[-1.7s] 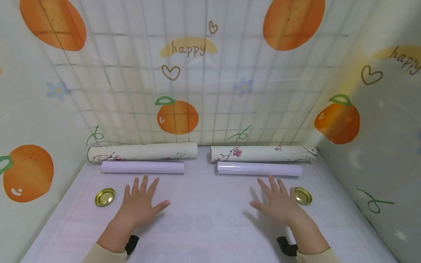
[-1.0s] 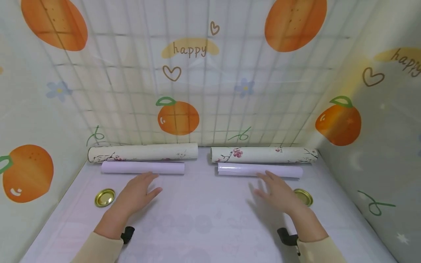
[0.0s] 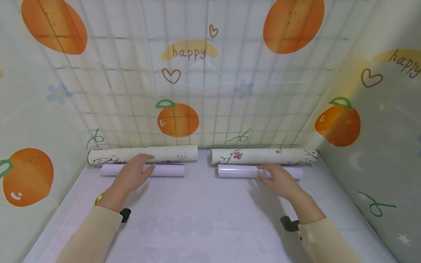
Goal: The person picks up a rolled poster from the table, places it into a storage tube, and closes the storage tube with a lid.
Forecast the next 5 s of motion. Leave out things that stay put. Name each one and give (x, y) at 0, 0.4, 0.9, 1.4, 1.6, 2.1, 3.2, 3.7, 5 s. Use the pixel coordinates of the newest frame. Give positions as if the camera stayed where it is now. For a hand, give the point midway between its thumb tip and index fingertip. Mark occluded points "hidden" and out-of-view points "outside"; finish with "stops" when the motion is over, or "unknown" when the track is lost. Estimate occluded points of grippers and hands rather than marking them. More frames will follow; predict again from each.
white floral storage tube: (143, 153) (143, 153) (143, 156) (143, 155) (143, 156) (143, 156) (149, 158) (146, 158) (135, 161)
left hand: (170, 160) (168, 150) (168, 147) (167, 147) (168, 149) (173, 152) (180, 154) (179, 154) (170, 157)

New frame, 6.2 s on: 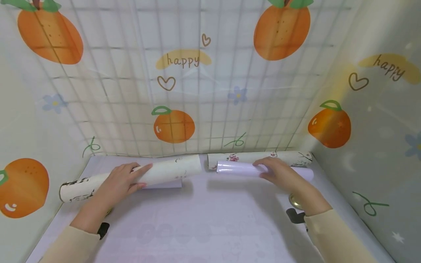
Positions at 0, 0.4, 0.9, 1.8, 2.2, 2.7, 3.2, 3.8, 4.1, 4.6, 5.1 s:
white floral storage tube: (132, 178) (134, 182) (137, 184) (142, 189) (143, 191) (143, 192) stops
rolled lavender poster: (265, 171) (263, 169) (259, 170) (248, 172) (244, 173) (238, 172) (233, 172) (230, 172) (229, 172) (224, 173) (221, 174)
left hand: (164, 174) (167, 178) (168, 181) (174, 185) (175, 187) stops
right hand: (268, 169) (267, 168) (263, 170) (254, 173) (250, 174) (245, 173) (241, 174) (258, 165) (262, 167) (259, 169) (258, 169)

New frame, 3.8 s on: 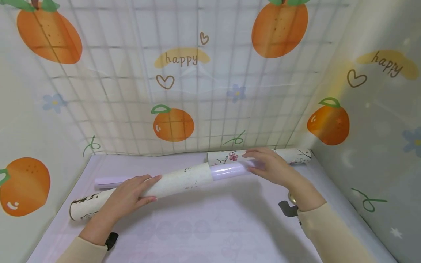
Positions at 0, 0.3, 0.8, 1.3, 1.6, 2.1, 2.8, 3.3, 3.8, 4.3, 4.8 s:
rolled lavender poster: (229, 170) (228, 170) (223, 171) (221, 172) (221, 172) (221, 172) (220, 172) (216, 174) (209, 177) (202, 179) (195, 181)
right hand: (257, 162) (261, 164) (258, 166) (256, 166) (262, 165) (269, 162) (270, 162) (267, 163) (263, 165) (259, 167) (253, 169)

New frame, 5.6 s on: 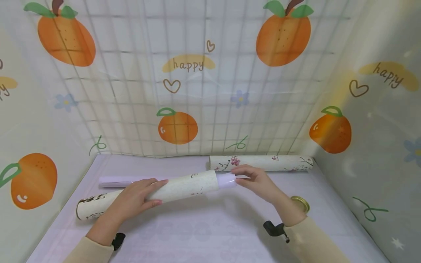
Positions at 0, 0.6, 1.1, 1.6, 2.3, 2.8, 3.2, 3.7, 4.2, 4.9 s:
rolled lavender poster: (187, 186) (180, 189) (175, 190) hidden hidden hidden hidden hidden hidden hidden
right hand: (246, 176) (239, 178) (234, 179) (233, 180) (242, 177) (256, 180) (267, 183) (285, 186) (297, 191) (302, 196)

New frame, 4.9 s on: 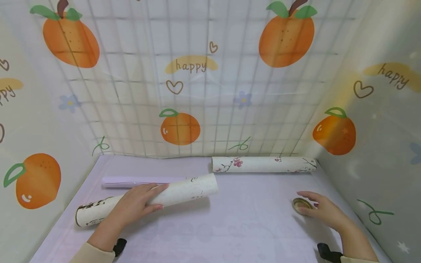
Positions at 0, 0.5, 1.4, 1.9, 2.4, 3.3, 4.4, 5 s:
round gold lid: (303, 206) (303, 206) (302, 206) (302, 202) (299, 197) (286, 190) (274, 185) (259, 182)
right hand: (306, 198) (308, 199) (305, 202) (306, 199) (304, 195) (293, 186) (282, 182) (268, 180)

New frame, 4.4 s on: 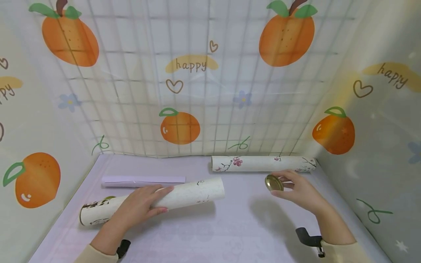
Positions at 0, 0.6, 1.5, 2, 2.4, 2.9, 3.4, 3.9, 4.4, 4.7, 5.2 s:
round gold lid: (274, 184) (259, 181) (240, 183) (234, 184) (232, 185) (230, 186) (230, 187) (230, 185) (228, 184) stops
right hand: (281, 181) (268, 179) (252, 181) (246, 182) (244, 182) (243, 183) (242, 183) (242, 181) (239, 182) stops

